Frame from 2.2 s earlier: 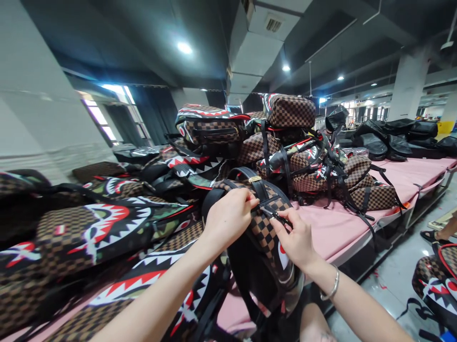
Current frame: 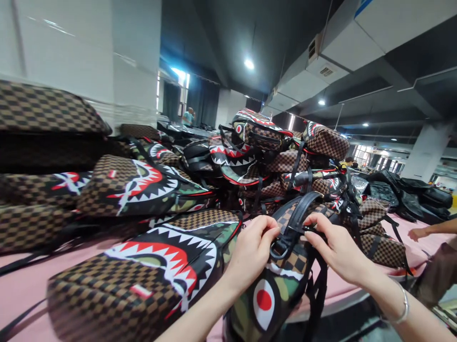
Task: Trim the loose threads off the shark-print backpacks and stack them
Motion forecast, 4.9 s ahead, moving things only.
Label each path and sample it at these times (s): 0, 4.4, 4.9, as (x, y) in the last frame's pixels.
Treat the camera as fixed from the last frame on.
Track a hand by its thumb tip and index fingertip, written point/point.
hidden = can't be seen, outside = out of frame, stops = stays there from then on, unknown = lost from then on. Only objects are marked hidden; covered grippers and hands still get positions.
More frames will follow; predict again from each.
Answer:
checkered camo shark-print backpack: (282, 271) (188, 240) (188, 240)
checkered camo shark-print backpack: (258, 133) (314, 264) (286, 272)
small black thread snips: (308, 229) (346, 165) (301, 174)
right hand: (308, 235)/(305, 229) (320, 175)/(323, 178) (295, 177)/(296, 182)

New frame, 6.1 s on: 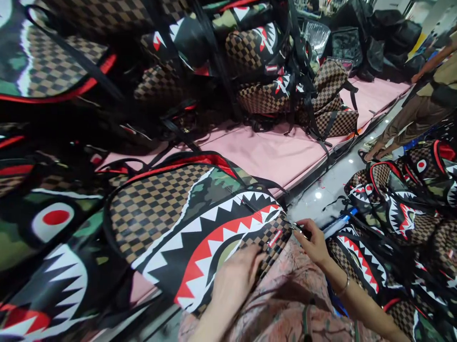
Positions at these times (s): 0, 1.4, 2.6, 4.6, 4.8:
small black thread snips: (296, 228) (296, 239) (288, 254) (288, 221) (284, 224)
left hand: (260, 257)/(260, 247) (283, 224)/(282, 228) (263, 250)/(273, 242) (285, 284)/(297, 273) (283, 285)/(297, 274)
right hand: (296, 232)/(296, 228) (295, 242)/(295, 243) (290, 261)/(287, 253) (289, 222)/(286, 222) (285, 226)/(282, 227)

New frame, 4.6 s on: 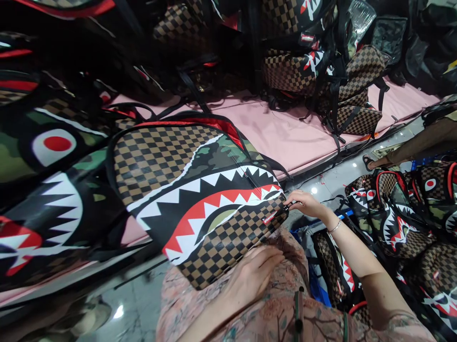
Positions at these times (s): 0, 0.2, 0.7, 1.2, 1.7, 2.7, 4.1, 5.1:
small black thread snips: (287, 206) (283, 208) (281, 211) (292, 199) (291, 196) (288, 202) (285, 200) (280, 209)
left hand: (273, 265)/(287, 257) (271, 265)/(286, 258) (273, 267)/(285, 260) (250, 245)/(260, 234) (250, 247)/(260, 235) (247, 248)/(259, 237) (245, 249)/(258, 237) (253, 249)/(256, 233)
right hand: (288, 208)/(285, 207) (283, 210)/(280, 210) (285, 210)/(282, 209) (292, 202)/(290, 202) (290, 202)/(289, 202) (286, 206)/(286, 206) (282, 207)/(285, 204) (276, 212)/(279, 209)

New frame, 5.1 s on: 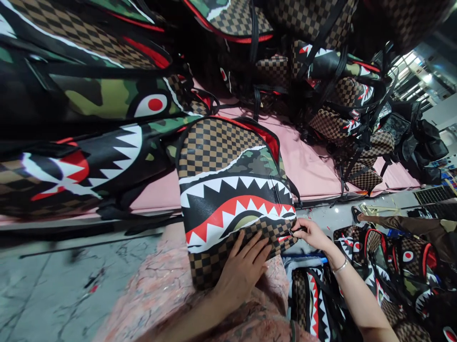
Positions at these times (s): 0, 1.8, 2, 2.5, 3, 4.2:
checkered camo shark-print backpack: (236, 198) (209, 214) (221, 220) (239, 206) (244, 199) (241, 202)
small black thread snips: (296, 231) (237, 258) (252, 256) (253, 244) (255, 232) (202, 246)
small red cloth: hidden (228, 270) (246, 275) (274, 264) hidden hidden
left hand: (267, 261)/(273, 246) (168, 316)/(174, 321) outside/(4, 301) (97, 239)/(105, 231) (161, 248)/(158, 232) (188, 257)/(179, 239)
right hand: (293, 232)/(295, 231) (237, 258)/(228, 265) (245, 261)/(241, 261) (262, 263)/(262, 244) (251, 241)/(252, 225) (198, 250)/(197, 245)

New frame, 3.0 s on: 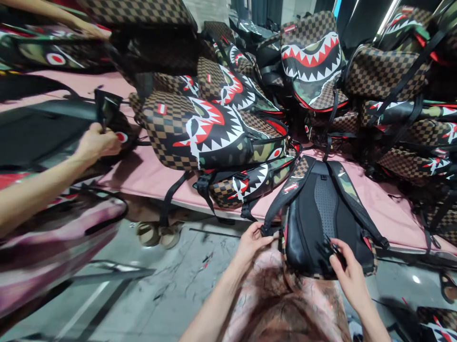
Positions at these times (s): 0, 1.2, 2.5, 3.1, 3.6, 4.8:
small black thread snips: (333, 249) (303, 245) (300, 242) (299, 240) (302, 241) (305, 242)
left hand: (276, 239)/(272, 228) (291, 251)/(286, 237) (292, 246)/(285, 236) (294, 248)/(287, 237) unknown
right hand: (332, 256)/(331, 243) (302, 246)/(298, 243) (307, 248)/(303, 241) (305, 246)/(302, 238) (302, 247)/(299, 240) (310, 242)/(307, 239)

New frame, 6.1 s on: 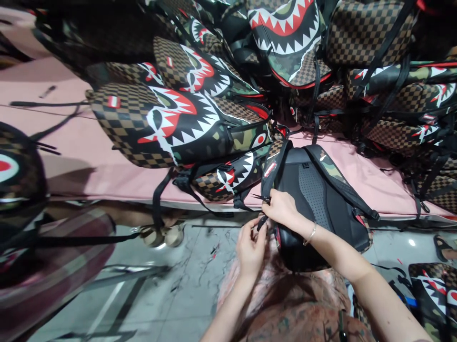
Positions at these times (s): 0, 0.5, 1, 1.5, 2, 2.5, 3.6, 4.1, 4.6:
small black thread snips: (263, 199) (279, 219) (275, 219) (272, 220) (273, 220) (272, 216) (290, 209) (276, 218) (281, 219)
small red cloth: hidden (287, 232) hidden hidden hidden hidden (295, 234) (284, 243) (288, 247)
left hand: (265, 227)/(259, 220) (263, 225)/(267, 223) (264, 225)/(267, 222) (265, 224)/(266, 225) (264, 225)/(264, 227) (264, 226)/(262, 227) (261, 226)/(260, 223) (258, 258)/(255, 235) (202, 251)/(199, 230)
right hand: (263, 203)/(266, 200) (284, 219)/(280, 216) (280, 218)/(276, 217) (273, 221)/(271, 217) (277, 219)/(274, 220) (275, 216)/(273, 218) (278, 210)/(277, 215) (271, 216)/(271, 221) (275, 219)/(277, 219)

